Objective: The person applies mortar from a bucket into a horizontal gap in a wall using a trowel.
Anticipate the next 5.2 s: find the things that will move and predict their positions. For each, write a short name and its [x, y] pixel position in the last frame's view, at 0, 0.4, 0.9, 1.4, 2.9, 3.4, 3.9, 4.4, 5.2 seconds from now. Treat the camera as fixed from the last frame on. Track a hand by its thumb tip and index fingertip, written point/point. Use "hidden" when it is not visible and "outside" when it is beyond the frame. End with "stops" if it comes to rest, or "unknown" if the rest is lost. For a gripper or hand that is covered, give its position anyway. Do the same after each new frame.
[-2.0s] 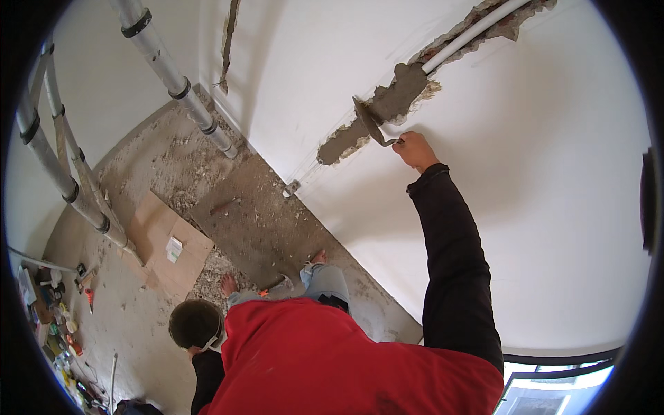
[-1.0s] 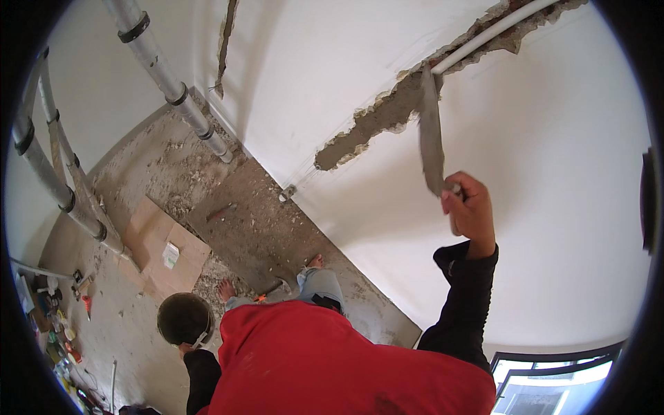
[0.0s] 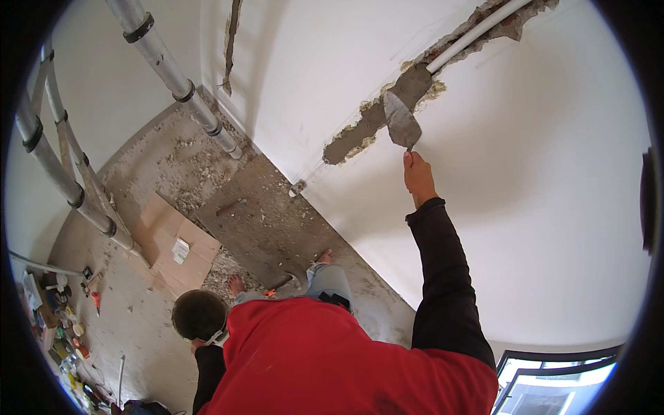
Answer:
pointed metal trowel: [403, 124] [435, 103] [382, 130] [413, 152] [403, 112] [455, 102] [404, 151] [394, 116] [462, 85]
dark mortar bucket: [199, 316] [196, 314] [196, 320] [193, 323] [184, 306] hidden hidden hidden hidden
left hand: [207, 342]/[204, 339] [204, 340]/[203, 337] [206, 345]/[202, 341] [202, 341]/[199, 338] [183, 303]/[183, 300] unknown
right hand: [406, 153]/[407, 162] [435, 136]/[438, 143] [385, 159]/[390, 164] [407, 183]/[412, 185] [406, 149]/[413, 151] [450, 138]/[448, 148] [406, 180]/[409, 184] [398, 146]/[405, 149] [454, 119]/[457, 128]

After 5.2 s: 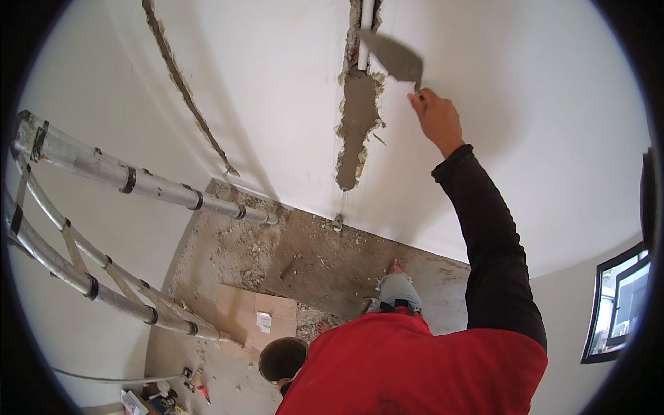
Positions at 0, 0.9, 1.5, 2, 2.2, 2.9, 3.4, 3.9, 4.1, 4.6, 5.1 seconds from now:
pointed metal trowel: [398, 61] [372, 164] [365, 150] [365, 97] [366, 129] [383, 124] [402, 109] [408, 122] [411, 136] [412, 117] [379, 125]
right hand: [411, 97]/[422, 102] [385, 182]/[393, 179] [379, 170]/[387, 171] [376, 134]/[384, 131] [381, 160]/[389, 157] [402, 157]/[409, 154] [418, 143]/[427, 143] [420, 157]/[428, 157] [425, 168]/[432, 170] [425, 149]/[433, 152] [393, 153]/[402, 160]

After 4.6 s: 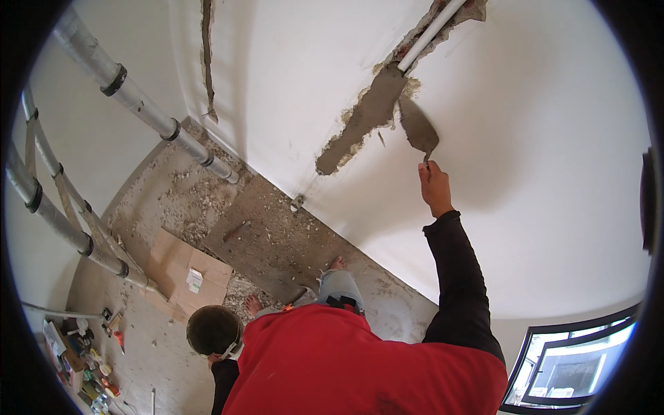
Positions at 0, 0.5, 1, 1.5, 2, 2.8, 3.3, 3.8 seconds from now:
pointed metal trowel: [420, 130] [385, 123] [384, 157] [360, 156] [349, 171] [240, 283] [239, 264] [253, 302]
dark mortar bucket: [215, 331] [215, 327] [211, 335] [215, 336] [211, 344] [219, 295] [218, 285] [237, 308]
left hand: [220, 351]/[220, 349] [221, 350]/[221, 348] [215, 356]/[218, 355] [219, 360]/[222, 357] [214, 369]/[216, 368] [198, 321]/[198, 319] [174, 304]/[179, 298] [181, 304]/[185, 298]
right hand: [421, 163]/[427, 169] [388, 155]/[392, 165] [390, 186]/[395, 191] [363, 180]/[369, 184] [354, 192]/[360, 193] [278, 305]/[279, 297] [253, 305]/[258, 298] [252, 333]/[256, 331]

